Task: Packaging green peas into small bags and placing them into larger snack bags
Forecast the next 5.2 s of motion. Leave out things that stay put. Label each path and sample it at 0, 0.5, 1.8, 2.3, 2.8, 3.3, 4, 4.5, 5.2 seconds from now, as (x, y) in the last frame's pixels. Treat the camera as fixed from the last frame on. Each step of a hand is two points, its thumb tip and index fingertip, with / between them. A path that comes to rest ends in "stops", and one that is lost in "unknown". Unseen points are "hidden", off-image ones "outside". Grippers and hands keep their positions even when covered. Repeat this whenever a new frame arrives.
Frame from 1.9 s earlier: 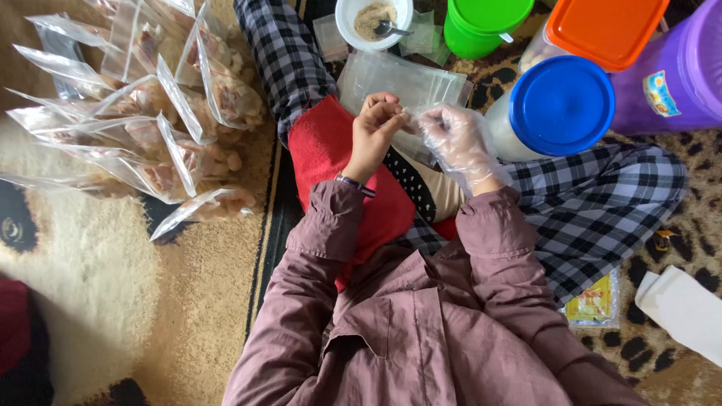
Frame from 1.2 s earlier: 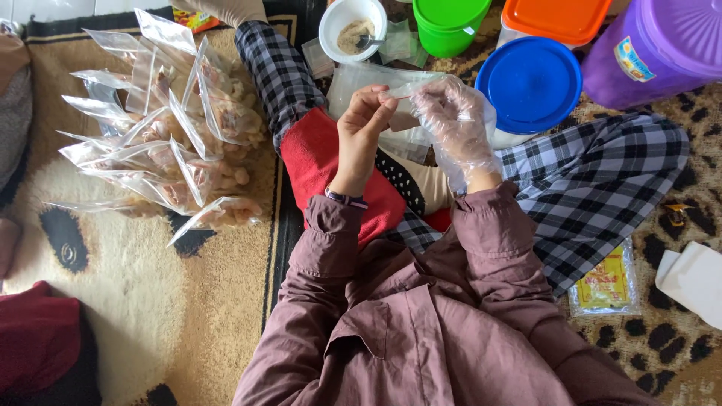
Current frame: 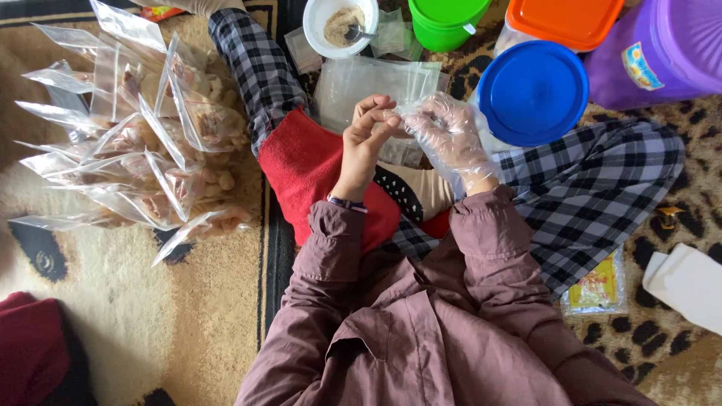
small zip bag of beige powder: (404, 121) (395, 116) (409, 125) (410, 122) (394, 115) (392, 110) (387, 108) (397, 109) (397, 97)
left hand: (398, 120)/(397, 120) (389, 117)/(388, 117) (408, 110)/(404, 72) (404, 125)/(404, 122) (390, 112)/(391, 112) (391, 107)/(390, 103) (372, 102)/(376, 102) (392, 111)/(391, 110) (395, 115)/(387, 107)
right hand: (413, 117)/(413, 123) (408, 108)/(407, 112) (416, 117)/(413, 119) (416, 121)/(422, 112) (400, 106)/(407, 109) (404, 106)/(410, 110) (412, 105)/(416, 102) (404, 111)/(407, 114) (393, 120)/(404, 119)

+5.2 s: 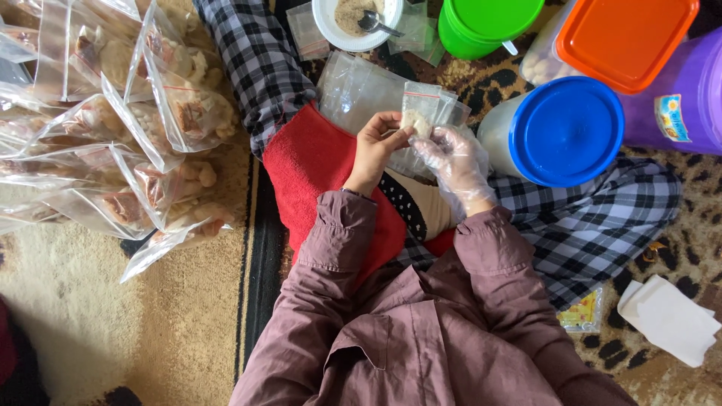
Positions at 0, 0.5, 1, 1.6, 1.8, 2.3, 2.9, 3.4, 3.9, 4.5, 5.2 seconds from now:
small zip bag of beige powder: (419, 112) (423, 114) (423, 112) (421, 117) (421, 116) (423, 121) (420, 131) (420, 130) (418, 134) (417, 133) (411, 128)
left hand: (411, 129)/(402, 117) (419, 134)/(411, 124) (417, 130)/(411, 123) (419, 133)/(415, 126) (417, 130)/(414, 123) (418, 130)/(416, 126) (410, 124)/(410, 121) (409, 124)/(409, 123) (418, 130)/(418, 131) (411, 132)/(410, 133) (401, 125)/(407, 123)
right hand: (415, 141)/(426, 141) (427, 128)/(431, 129) (416, 133)/(426, 128) (417, 137)/(427, 127) (425, 133)/(430, 132) (424, 132)/(430, 132) (423, 133)/(428, 129) (435, 123)/(439, 123) (423, 132)/(430, 134) (427, 134)/(429, 134) (451, 128)/(465, 136)

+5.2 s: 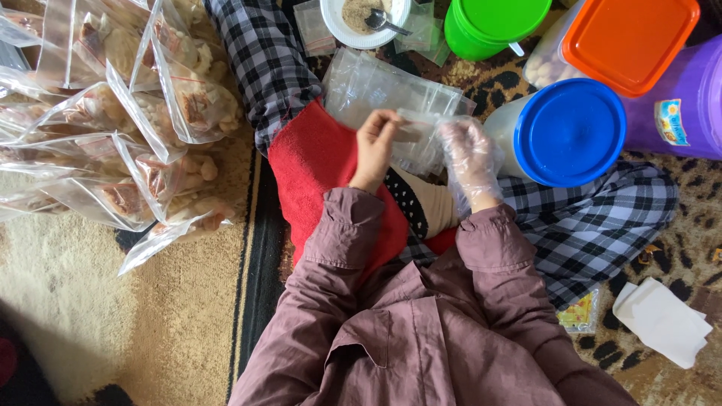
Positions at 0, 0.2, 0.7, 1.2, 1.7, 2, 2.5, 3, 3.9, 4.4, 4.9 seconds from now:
small zip bag of beige powder: (415, 126) (407, 125) (429, 96) (444, 72) stops
left hand: (407, 123)/(412, 121) (392, 114)/(394, 115) (411, 119)/(396, 99) (412, 120)/(401, 98) (299, 181)/(282, 153) (320, 232)/(291, 206) (343, 304)/(293, 252) (428, 273)/(416, 223) (380, 14)/outside (342, 38)/(326, 7) (331, 54)/(298, 25)
right hand: (455, 127)/(468, 135) (431, 124)/(439, 111) (444, 76)/(441, 78) (448, 90)/(448, 75) (337, 210)/(339, 167) (332, 238)/(326, 196) (366, 267)/(357, 223) (389, 262)/(387, 233) (412, 192)/(409, 181) (419, 148)/(419, 136) (442, 154)/(447, 140)

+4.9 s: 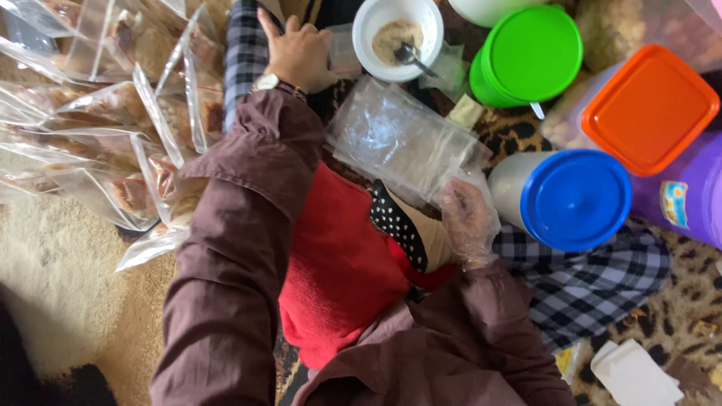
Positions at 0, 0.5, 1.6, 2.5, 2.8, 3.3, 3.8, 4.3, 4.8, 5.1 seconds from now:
small empty clear zip bag: hidden hidden (440, 73) (431, 71) (456, 82) (487, 91) (496, 84) (504, 98) (499, 114) (497, 121)
left hand: (353, 78)/(325, 44) (451, 133)/(445, 135) (432, 116)/(449, 78) (431, 95)/(431, 94) (462, 96)/(457, 100) (492, 91)/(476, 86) (498, 92)/(486, 88) (494, 122)/(533, 64) (491, 142)/(516, 91) (489, 153)/(511, 103)
right hand: (446, 197)/(454, 181) (456, 202)/(458, 206) (459, 206)/(465, 224) (458, 201)/(456, 213) (450, 212)/(451, 218) (484, 142)/(554, 61) (474, 110)/(494, 76) (499, 118)/(505, 83) (514, 124)/(495, 126) (516, 141)/(505, 137)

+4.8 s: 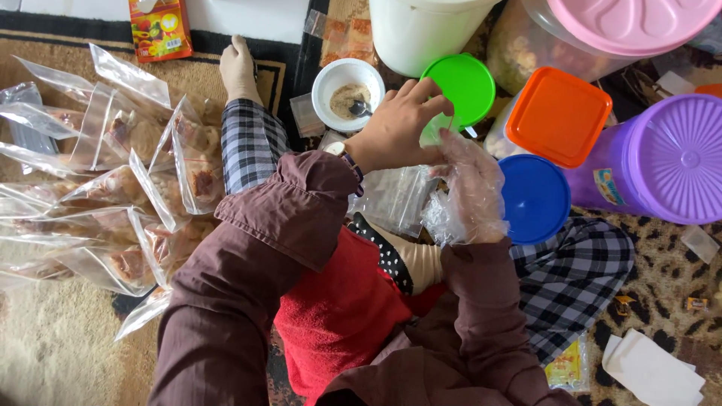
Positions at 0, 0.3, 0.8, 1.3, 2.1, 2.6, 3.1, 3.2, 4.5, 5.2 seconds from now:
small empty clear zip bag: (437, 131) (437, 137) (441, 144) (444, 149) (451, 145) (450, 150) (454, 159) (454, 160) (454, 163) (460, 163)
left hand: (440, 156)/(446, 113) (440, 164)/(444, 122) (440, 175)/(450, 129) (443, 174)/(459, 133) (450, 164)/(463, 122) (456, 175)/(465, 125) (463, 187)/(471, 136) (464, 189)/(472, 137) (467, 192)/(477, 137) (454, 180)/(474, 136)
right hand: (448, 136)/(436, 141) (457, 150)/(448, 150) (457, 153)/(451, 157) (453, 154)/(454, 163) (470, 154)/(464, 158) (472, 148)/(465, 157) (470, 152)/(467, 160) (470, 151)/(466, 162) (464, 167)/(464, 158) (468, 155)/(469, 150)

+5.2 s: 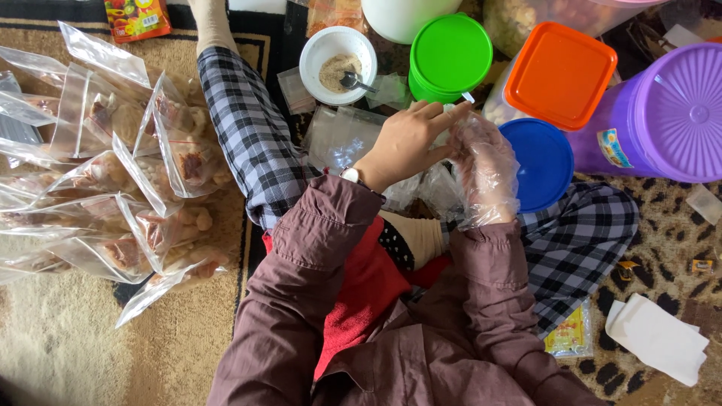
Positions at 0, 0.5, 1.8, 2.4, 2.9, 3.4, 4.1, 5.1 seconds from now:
small empty clear zip bag: (456, 133) (452, 128) (456, 128) (458, 128) (445, 123) (438, 117) (443, 123) (441, 112)
left hand: (451, 151)/(470, 104) (460, 136)/(465, 96) (467, 126)/(466, 115) (465, 128)/(462, 117) (444, 134)/(440, 131) (443, 136)/(432, 133) (441, 149)/(451, 91) (455, 136)/(451, 90)
right hand: (464, 124)/(465, 118) (461, 129)/(467, 114) (478, 130)/(483, 115) (470, 122)/(477, 112) (435, 137)/(450, 117) (457, 130)/(457, 116) (446, 115)/(445, 107) (459, 99)/(452, 83)

